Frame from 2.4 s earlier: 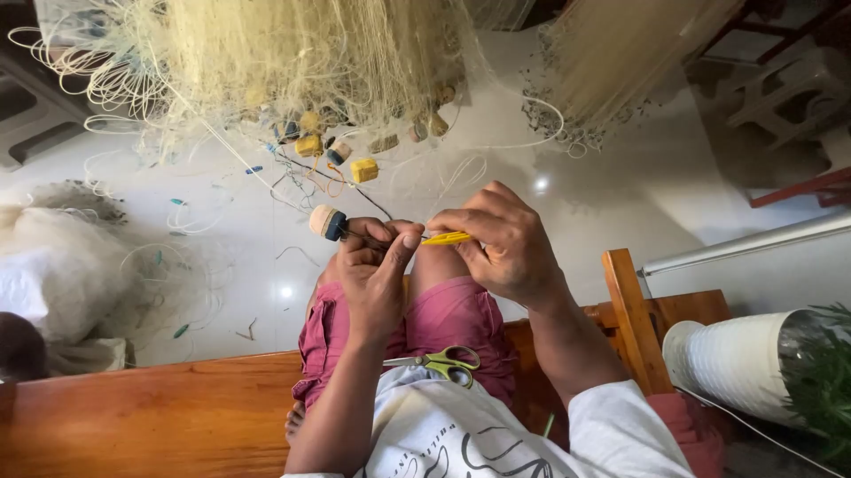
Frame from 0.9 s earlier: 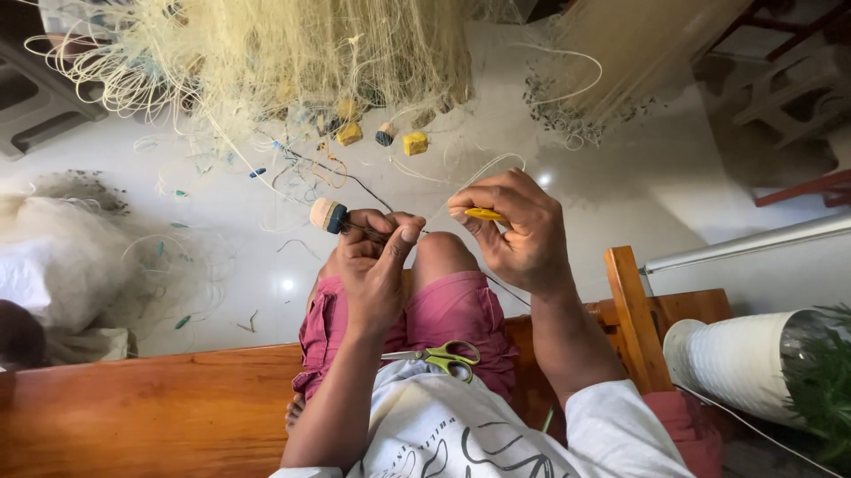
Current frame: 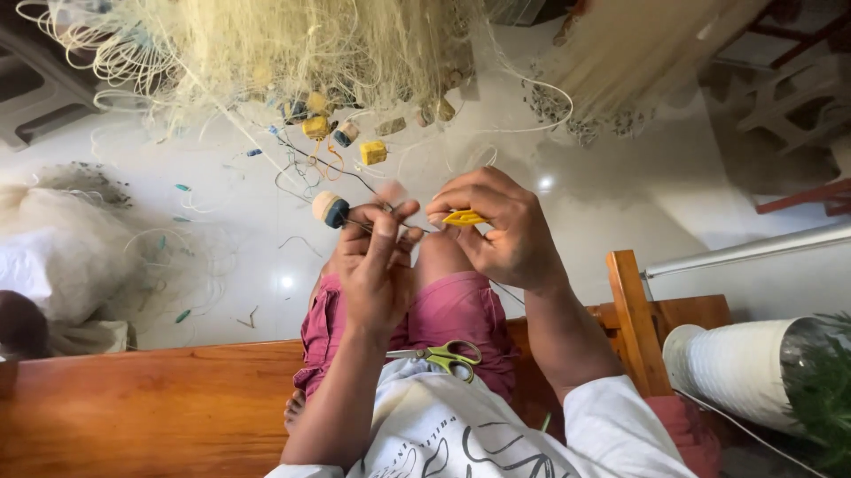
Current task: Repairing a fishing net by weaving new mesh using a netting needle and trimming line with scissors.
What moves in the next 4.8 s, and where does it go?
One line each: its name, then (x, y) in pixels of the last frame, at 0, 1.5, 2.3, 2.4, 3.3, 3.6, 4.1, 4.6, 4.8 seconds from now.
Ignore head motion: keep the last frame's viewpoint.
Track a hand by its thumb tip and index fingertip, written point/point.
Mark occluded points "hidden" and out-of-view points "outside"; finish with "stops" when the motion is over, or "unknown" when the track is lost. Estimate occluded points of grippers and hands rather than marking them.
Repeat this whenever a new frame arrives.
yellow netting needle: (464, 218) (458, 229) (453, 229) (451, 229) (414, 214) (390, 284) (426, 242) (438, 203) (487, 266)
cream and blue net float on dark cord: (330, 210) (310, 225) (307, 225) (306, 224) (319, 217) (329, 211) (311, 202) (317, 206) (318, 210)
left hand: (387, 219)/(388, 223) (398, 224)/(366, 238) (396, 225)/(363, 239) (393, 226)/(363, 239) (409, 229)/(373, 240) (414, 226)/(376, 232) (394, 208)/(361, 221) (405, 211)/(370, 227) (402, 214)/(371, 229)
right hand: (436, 216)/(431, 218) (412, 217)/(409, 218) (409, 218)/(405, 219) (407, 217)/(403, 218) (422, 220)/(421, 182) (384, 282)/(376, 279) (440, 255)/(429, 241) (439, 218)/(447, 175) (491, 263)/(482, 233)

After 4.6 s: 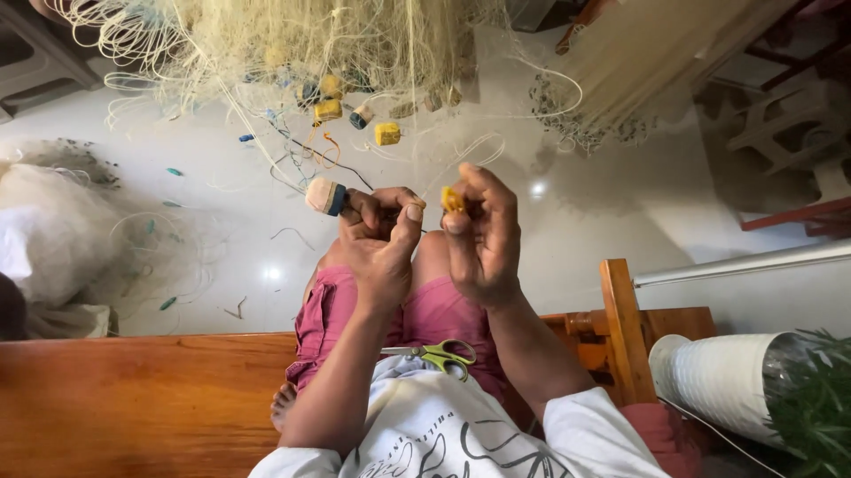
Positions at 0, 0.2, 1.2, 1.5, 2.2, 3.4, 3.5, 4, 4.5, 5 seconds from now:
yellow netting needle: (452, 200) (497, 266) (455, 231) (480, 262) (454, 298) (562, 229) (484, 209) (524, 230) (456, 278) (665, 243)
cream and blue net float on dark cord: (326, 197) (326, 200) (347, 203) (364, 178) (321, 195) (344, 209) (343, 215) (330, 203) (313, 195) (303, 199)
left hand: (415, 207)/(378, 221) (412, 209)/(378, 223) (430, 218)/(395, 227) (419, 196)/(408, 172) (384, 222)/(373, 198) (409, 240)/(405, 217) (421, 239)/(405, 220) (419, 222)/(393, 220) (390, 204)/(370, 208) (349, 223)/(355, 213)
right hand: (452, 215)/(462, 173) (501, 263)/(494, 232) (446, 224)/(443, 248) (457, 255)/(468, 286) (458, 315)/(450, 293) (528, 237)/(547, 223) (467, 228)/(469, 206) (479, 248)/(463, 261) (415, 291)/(404, 284) (706, 245)/(689, 217)

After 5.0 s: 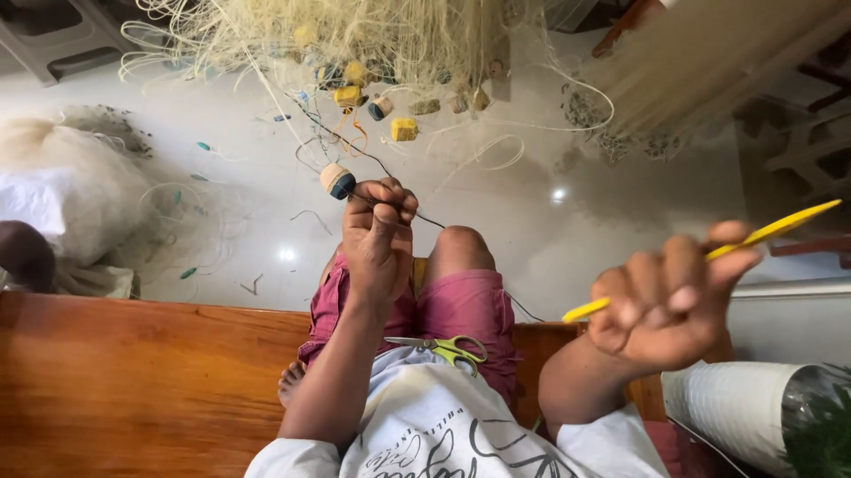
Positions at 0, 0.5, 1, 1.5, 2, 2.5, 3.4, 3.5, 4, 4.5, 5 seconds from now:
yellow netting needle: (705, 258) (439, 195) (430, 204) (554, 367) (491, 234) (583, 250) (449, 185) (450, 181) (492, 149) (752, 310) (507, 228)
cream and blue net float on dark cord: (338, 181) (345, 189) (377, 184) (377, 186) (365, 193) (352, 195) (362, 210) (369, 210) (392, 203) (374, 199) (346, 195)
left hand: (380, 209)/(386, 199) (387, 212)/(397, 208) (385, 207)/(417, 203) (399, 217)/(431, 207) (436, 222)/(427, 212) (427, 218)/(410, 217) (428, 217)/(429, 211) (432, 217)/(436, 212) (451, 216)/(458, 212) (445, 214)/(430, 207) (453, 213)/(399, 204)
right hand: (749, 264)/(736, 232) (457, 199)/(457, 177) (447, 220)/(450, 170) (584, 399)/(567, 380) (463, 248)/(468, 271) (523, 260)/(503, 259) (472, 197)/(454, 187) (473, 195)/(456, 187) (512, 174)/(525, 138) (835, 374)/outside (521, 241)/(504, 235)

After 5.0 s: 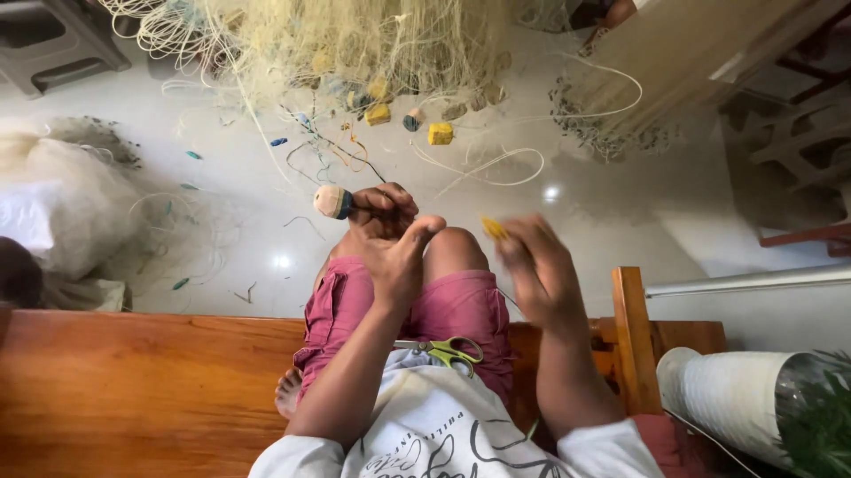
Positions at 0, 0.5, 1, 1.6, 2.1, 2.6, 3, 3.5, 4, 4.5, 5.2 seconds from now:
yellow netting needle: (495, 230) (424, 188) (525, 197) (430, 292) (438, 314) (446, 333) (460, 136) (396, 135) (548, 142) (454, 292) (469, 196)
cream and blue net float on dark cord: (332, 202) (336, 188) (326, 193) (323, 199) (314, 214) (314, 213) (297, 173) (327, 145) (330, 154) (333, 176) (282, 188)
left hand: (440, 217)/(386, 209) (372, 194)/(390, 201) (381, 202)/(383, 202) (377, 210)/(382, 211) (396, 219)/(375, 223) (413, 216)/(375, 222) (363, 161)/(356, 199) (385, 139)/(375, 172) (408, 159)/(383, 173) (409, 183)/(383, 195) (347, 203)/(339, 201)
right hand: (508, 242)/(492, 237) (444, 193)/(430, 181) (496, 219)/(514, 178) (421, 286)/(406, 277) (421, 301)/(408, 301) (458, 350)/(426, 299) (445, 142)/(445, 117) (394, 167)/(399, 87) (553, 173)/(545, 153) (445, 294)/(432, 286) (501, 197)/(476, 157)

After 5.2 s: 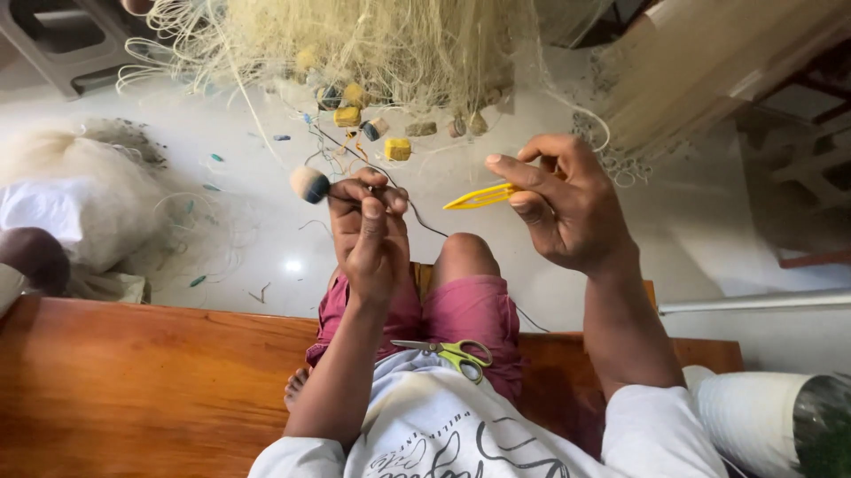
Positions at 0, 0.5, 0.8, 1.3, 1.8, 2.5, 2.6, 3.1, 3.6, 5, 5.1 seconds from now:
yellow netting needle: (487, 197) (478, 164) (485, 153) (430, 220) (719, 248) (509, 156) (497, 133) (442, 174) (516, 140) (455, 304) (436, 307)
cream and blue net float on dark cord: (310, 185) (314, 172) (329, 177) (375, 174) (366, 184) (337, 179) (334, 177) (348, 177) (345, 183) (331, 193) (331, 188)
left hand: (369, 201)/(362, 199) (353, 196)/(359, 191) (368, 199)/(375, 194) (415, 203)/(419, 200) (416, 209)/(413, 205) (378, 189)/(384, 199) (374, 187)/(381, 201) (384, 187)/(389, 194) (401, 205)/(391, 199) (420, 212)/(382, 206) (397, 205)/(377, 206)
right hand: (519, 198)/(495, 160) (470, 168)/(463, 139) (463, 157)/(469, 146) (448, 240)/(433, 194) (777, 288)/(789, 258) (489, 165)/(467, 169) (472, 141)/(452, 149) (437, 190)/(416, 157) (514, 162)/(519, 142) (451, 306)/(434, 304) (440, 344)/(410, 277)

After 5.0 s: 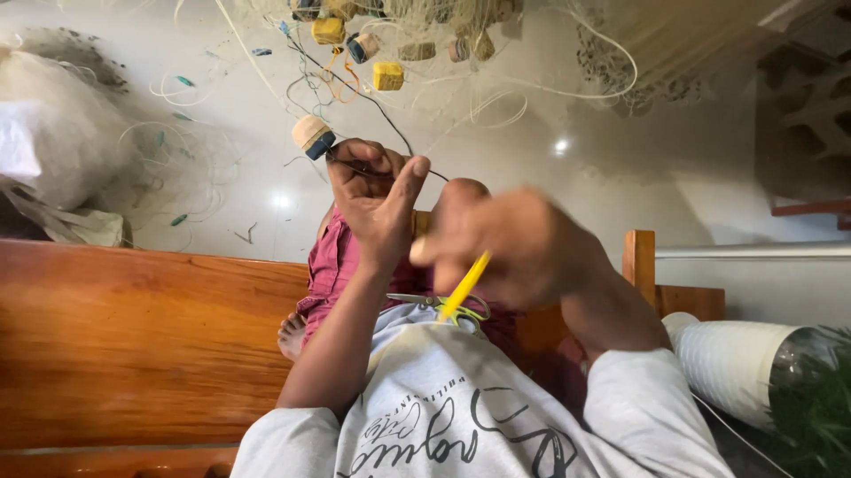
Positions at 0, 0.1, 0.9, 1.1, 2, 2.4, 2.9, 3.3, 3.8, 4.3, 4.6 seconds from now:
yellow netting needle: (465, 285) (442, 286) (444, 129) (409, 130) (603, 322) (516, 307) (502, 200) (501, 128) (473, 142) (688, 251) (604, 263)
cream and blue net float on dark cord: (314, 137) (312, 132) (344, 110) (363, 100) (343, 104) (342, 102) (336, 111) (345, 115) (403, 104) (402, 111) (404, 116)
left hand: (421, 163)/(375, 154) (394, 154)/(369, 155) (392, 134)/(392, 139) (419, 134)/(418, 130) (424, 136)/(397, 141) (429, 129)/(393, 135) (385, 128)/(386, 140) (391, 134)/(398, 148) (458, 136)/(452, 150) (468, 141)/(461, 150) (490, 150)/(458, 156)
right hand: (461, 289)/(440, 283) (446, 331)/(411, 250) (449, 138)/(456, 104) (434, 135)/(430, 111) (574, 340)/(550, 355) (514, 325)/(499, 313) (531, 190)/(521, 181) (484, 132)/(477, 123) (480, 147)/(485, 118) (677, 270)/(670, 239) (612, 277)/(588, 256)

